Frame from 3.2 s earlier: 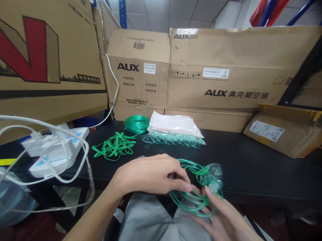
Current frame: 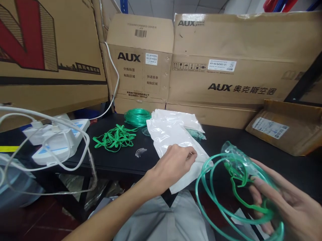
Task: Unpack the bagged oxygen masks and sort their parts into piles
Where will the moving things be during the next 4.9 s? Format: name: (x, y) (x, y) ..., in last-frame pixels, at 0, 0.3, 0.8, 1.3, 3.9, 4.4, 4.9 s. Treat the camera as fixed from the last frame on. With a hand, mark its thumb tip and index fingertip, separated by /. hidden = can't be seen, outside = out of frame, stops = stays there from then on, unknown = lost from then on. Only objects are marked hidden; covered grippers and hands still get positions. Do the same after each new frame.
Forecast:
oxygen mask with coiled green tubing: (236, 187) (213, 188) (207, 193) (211, 191) hidden (203, 179) (206, 181)
white and clear plastic bag: (176, 149) (173, 145) (178, 142) (174, 146) stops
left hand: (194, 155)/(197, 162) (194, 149)/(197, 153) (204, 155)/(206, 156) (203, 154)/(205, 152) (202, 157)/(203, 158) (208, 162)/(209, 164) (208, 161)/(211, 162)
right hand: (248, 177)/(244, 161) (222, 175)/(224, 162) (218, 178)/(218, 165) (221, 176)/(222, 163) unknown

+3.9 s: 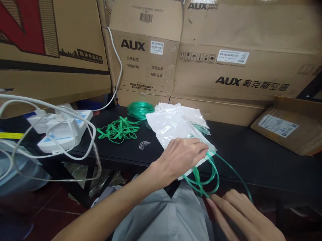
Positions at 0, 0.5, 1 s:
left hand: (208, 152)/(208, 153) (213, 157)/(214, 159) (214, 156)/(216, 157)

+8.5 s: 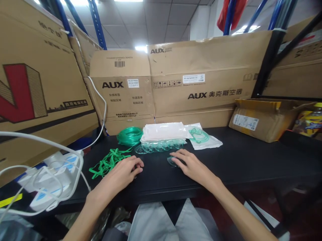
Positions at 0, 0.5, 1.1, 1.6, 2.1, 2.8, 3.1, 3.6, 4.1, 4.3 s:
clear green oxygen mask shell: (175, 161) (174, 160) (175, 156) (174, 160) (174, 161) (175, 155) (173, 153) (172, 149) (168, 148) (169, 146)
small metal nose clip: hidden hidden hidden hidden hidden (169, 152) (171, 149) (170, 146) (167, 143) (168, 143)
left hand: (141, 168)/(143, 169) (147, 161)/(148, 164) (154, 164)/(155, 164) (160, 158)/(162, 161) (169, 163)/(170, 158) (169, 158)/(174, 149) (166, 151)/(171, 146) (167, 145)/(169, 149) stops
right hand: (174, 159)/(169, 154) (174, 160)/(170, 154) (176, 160)/(173, 151) (174, 162)/(171, 157) (172, 163)/(169, 157) (173, 155)/(173, 150) (171, 155)/(171, 148) (169, 155)/(173, 144) (170, 151)/(172, 146) (170, 153)/(173, 141)

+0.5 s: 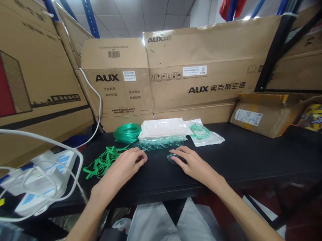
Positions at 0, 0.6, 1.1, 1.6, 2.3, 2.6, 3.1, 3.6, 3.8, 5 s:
clear green oxygen mask shell: (174, 158) (175, 153) (174, 158) (175, 159) (176, 153) (173, 150) (172, 146) (168, 145) (169, 143) (173, 149)
small metal nose clip: hidden hidden hidden hidden (168, 150) (170, 146) (170, 143) (166, 140) (167, 140) (171, 146)
left hand: (145, 158)/(146, 162) (153, 162)/(154, 162) (159, 156)/(161, 159) (168, 161)/(170, 156) (169, 155)/(174, 146) (165, 148)/(171, 142) (167, 142)/(169, 146) (165, 142)/(167, 145) (165, 142)/(167, 144) (172, 149)/(172, 146)
right hand: (174, 158)/(169, 151) (176, 157)/(172, 148) (173, 160)/(170, 154) (172, 160)/(168, 154) (173, 153)/(173, 147) (170, 152)/(171, 145) (169, 153)/(173, 141) (170, 148)/(172, 142) (170, 151)/(173, 137) (174, 148)/(175, 146)

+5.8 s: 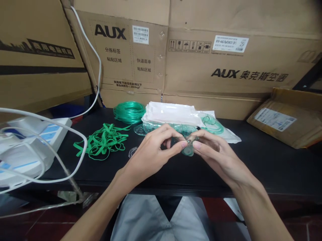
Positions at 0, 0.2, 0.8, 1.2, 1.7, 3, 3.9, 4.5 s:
clear green oxygen mask shell: (188, 145) (187, 145) (187, 147) (186, 146) (181, 147) (177, 146) stops
small metal nose clip: (190, 141) (189, 141) (188, 142) (186, 140) (182, 141) stops
left hand: (186, 144)/(185, 145) (186, 144)/(185, 146) (187, 144)/(182, 146) (185, 145)/(181, 144) (182, 143)/(180, 143) (180, 144)/(178, 146) (178, 139)/(180, 144) (177, 137)/(178, 141)
right hand: (193, 144)/(190, 141) (191, 142)/(189, 143) (190, 142)/(187, 143) (192, 138)/(189, 141) (185, 144)/(185, 141) (181, 143)/(183, 144) (184, 142)/(185, 143) (188, 138)/(184, 142)

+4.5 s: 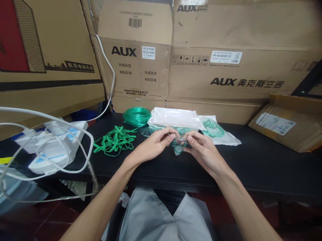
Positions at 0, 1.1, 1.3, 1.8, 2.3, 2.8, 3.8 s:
clear green oxygen mask shell: (179, 143) (179, 142) (180, 142) (180, 144) (177, 139) (178, 150) (179, 152)
small metal nose clip: (181, 139) (181, 141) (181, 141) (181, 142) (176, 133) (171, 150) (171, 151)
left hand: (178, 136)/(179, 140) (183, 142)/(179, 142) (181, 142)/(179, 143) (180, 143)/(180, 144) (181, 135)/(178, 146) (148, 129)/(145, 133) (122, 113)/(122, 112)
right hand: (188, 137)/(184, 140) (183, 143)/(183, 140) (182, 142)/(182, 141) (182, 142)/(182, 144) (180, 142)/(179, 132) (176, 154)/(172, 145) (176, 156)/(172, 146)

